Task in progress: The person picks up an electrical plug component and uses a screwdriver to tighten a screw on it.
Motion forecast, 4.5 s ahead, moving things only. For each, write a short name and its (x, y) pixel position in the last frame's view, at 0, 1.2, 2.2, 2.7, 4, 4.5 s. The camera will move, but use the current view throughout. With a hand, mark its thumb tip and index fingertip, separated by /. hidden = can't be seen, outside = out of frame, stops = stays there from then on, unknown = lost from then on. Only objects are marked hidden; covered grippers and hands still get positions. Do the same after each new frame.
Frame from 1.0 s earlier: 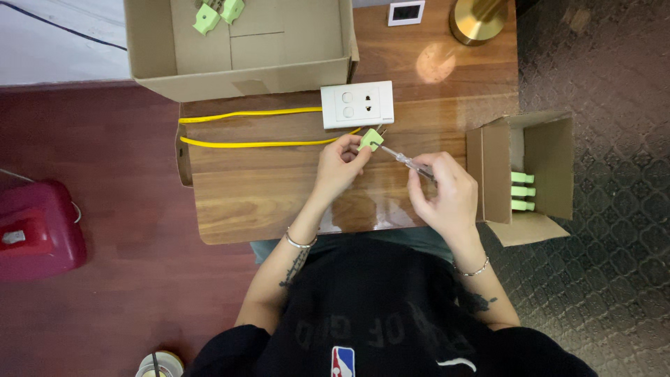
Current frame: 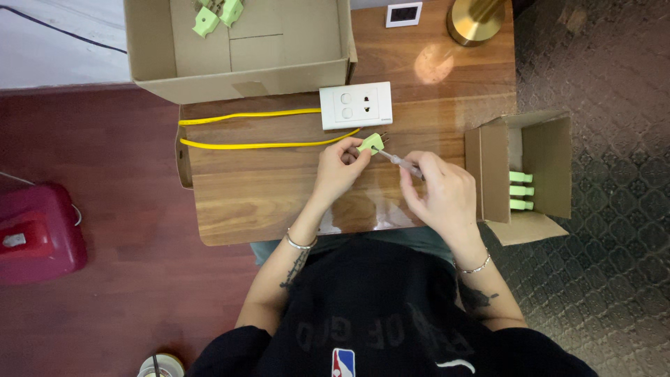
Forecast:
right hand: (405, 171)/(407, 161) (403, 169)/(409, 159) (405, 166)/(419, 138) (400, 168)/(406, 153) (409, 168)/(413, 158) (402, 163)/(410, 167)

